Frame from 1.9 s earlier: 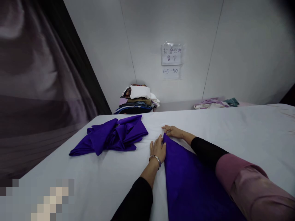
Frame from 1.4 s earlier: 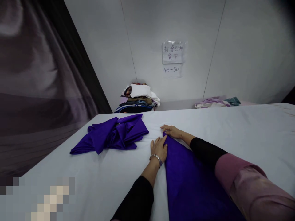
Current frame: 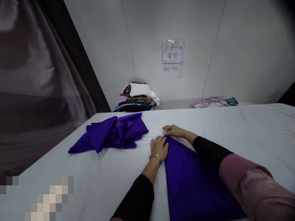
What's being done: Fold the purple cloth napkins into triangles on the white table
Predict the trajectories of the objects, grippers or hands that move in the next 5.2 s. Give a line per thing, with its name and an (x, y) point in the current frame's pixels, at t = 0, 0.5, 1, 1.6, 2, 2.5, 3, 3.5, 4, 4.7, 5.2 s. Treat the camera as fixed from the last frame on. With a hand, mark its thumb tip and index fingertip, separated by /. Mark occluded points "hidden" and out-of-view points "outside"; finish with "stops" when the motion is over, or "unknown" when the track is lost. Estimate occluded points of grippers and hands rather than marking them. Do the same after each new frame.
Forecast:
purple triangular cloth napkin: (194, 178) (193, 176) (192, 174) (195, 173) (195, 173) (195, 173) (195, 173) (195, 173) (197, 169) (195, 172) (198, 180)
left hand: (166, 143)/(167, 137) (168, 143)/(169, 139) (168, 144)/(169, 139) (164, 141)/(164, 133) (166, 142)/(167, 135) (166, 142)/(167, 137) (189, 191)/(182, 169) (188, 191)/(183, 170) (185, 203)/(188, 199) (168, 205)/(178, 197) (173, 215)/(180, 202)
right hand: (164, 134)/(165, 134) (162, 131)/(162, 129) (165, 129)/(163, 125) (163, 154)/(162, 138) (164, 155)/(164, 141) (184, 196)/(179, 165) (195, 202)/(188, 168) outside/(279, 174) (278, 203)/(257, 194) (278, 207)/(255, 195) outside/(258, 202)

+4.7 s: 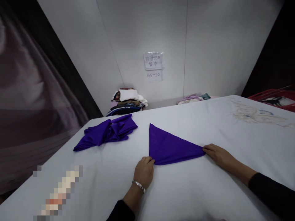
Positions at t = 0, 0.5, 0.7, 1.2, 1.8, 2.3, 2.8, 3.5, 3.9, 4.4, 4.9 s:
left hand: (149, 166)/(156, 161) (151, 167)/(156, 161) (161, 168)/(162, 159) (168, 179)/(164, 160) (168, 183)/(164, 161) (167, 183)/(164, 161) (168, 179)/(164, 160) (153, 168)/(151, 157) (148, 169)/(150, 166) (162, 170)/(163, 158) (175, 177)/(169, 157)
right hand: (207, 153)/(200, 152) (207, 157)/(198, 153) (183, 159)/(176, 152) (151, 149)/(150, 140) (146, 140)/(148, 132) (150, 138)/(152, 129) (163, 145)/(163, 134) (186, 172)/(178, 158) (195, 162)/(188, 159) (187, 168)/(180, 158) (188, 177)/(181, 158)

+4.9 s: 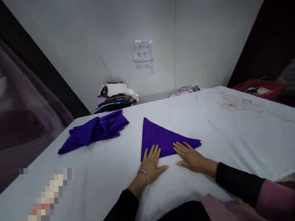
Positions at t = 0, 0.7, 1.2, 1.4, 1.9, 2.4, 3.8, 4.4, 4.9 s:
purple triangular cloth napkin: (162, 139) (161, 139) (161, 141) (161, 142) (161, 143) (162, 143) (162, 145) (173, 139) (171, 140)
left hand: (167, 166)/(161, 149) (156, 156)/(157, 152) (144, 159)/(150, 156) (141, 161)/(147, 158) (138, 163)/(142, 161) (140, 149)/(142, 145) (139, 129)/(135, 126) (134, 154)/(133, 150) (137, 154)/(138, 152)
right hand: (179, 165)/(173, 148) (201, 143)/(195, 141) (200, 149)/(193, 145) (200, 150)/(193, 146) (201, 148)/(194, 145) (189, 149)/(181, 143) (169, 159)/(160, 156) (189, 138)/(183, 135) (177, 146)/(172, 144)

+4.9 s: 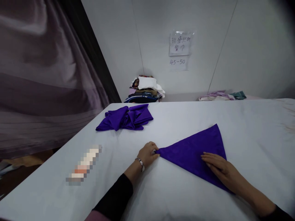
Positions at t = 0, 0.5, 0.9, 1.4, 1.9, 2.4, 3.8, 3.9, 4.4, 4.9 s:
purple triangular cloth napkin: (201, 153) (199, 154) (197, 155) (196, 155) (195, 157) (195, 158) (196, 155) stops
left hand: (158, 155)/(159, 152) (161, 154)/(158, 154) (161, 155)/(158, 155) (161, 157)/(159, 158) (161, 156)/(162, 151) (160, 155)/(160, 150) stops
right hand: (208, 165)/(201, 159) (209, 162)/(201, 158) (210, 160)/(202, 156) (216, 149)/(208, 145) (211, 123)/(212, 121) (212, 125)/(212, 121) (202, 136)/(199, 128) (198, 147)/(195, 135) (201, 139)/(205, 131) (202, 132)/(207, 126)

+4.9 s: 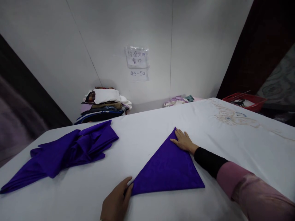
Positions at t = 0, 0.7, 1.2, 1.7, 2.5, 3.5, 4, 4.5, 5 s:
right hand: (171, 139)/(174, 131) (169, 137)/(172, 130) (169, 163)/(167, 146) (190, 190)/(184, 167) (182, 145)/(183, 145) (183, 146)/(183, 136) (172, 139)/(173, 131) (173, 138)/(174, 130) (173, 205)/(162, 180)

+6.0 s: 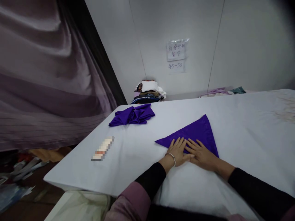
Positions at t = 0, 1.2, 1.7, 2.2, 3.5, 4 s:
left hand: (193, 156)/(188, 140) (186, 154)/(182, 141) (184, 154)/(181, 140) (183, 155)/(182, 140) unknown
right hand: (187, 158)/(182, 146) (187, 157)/(184, 139) (197, 135)/(200, 126) (195, 121)/(200, 117) (194, 144)/(193, 132) unknown

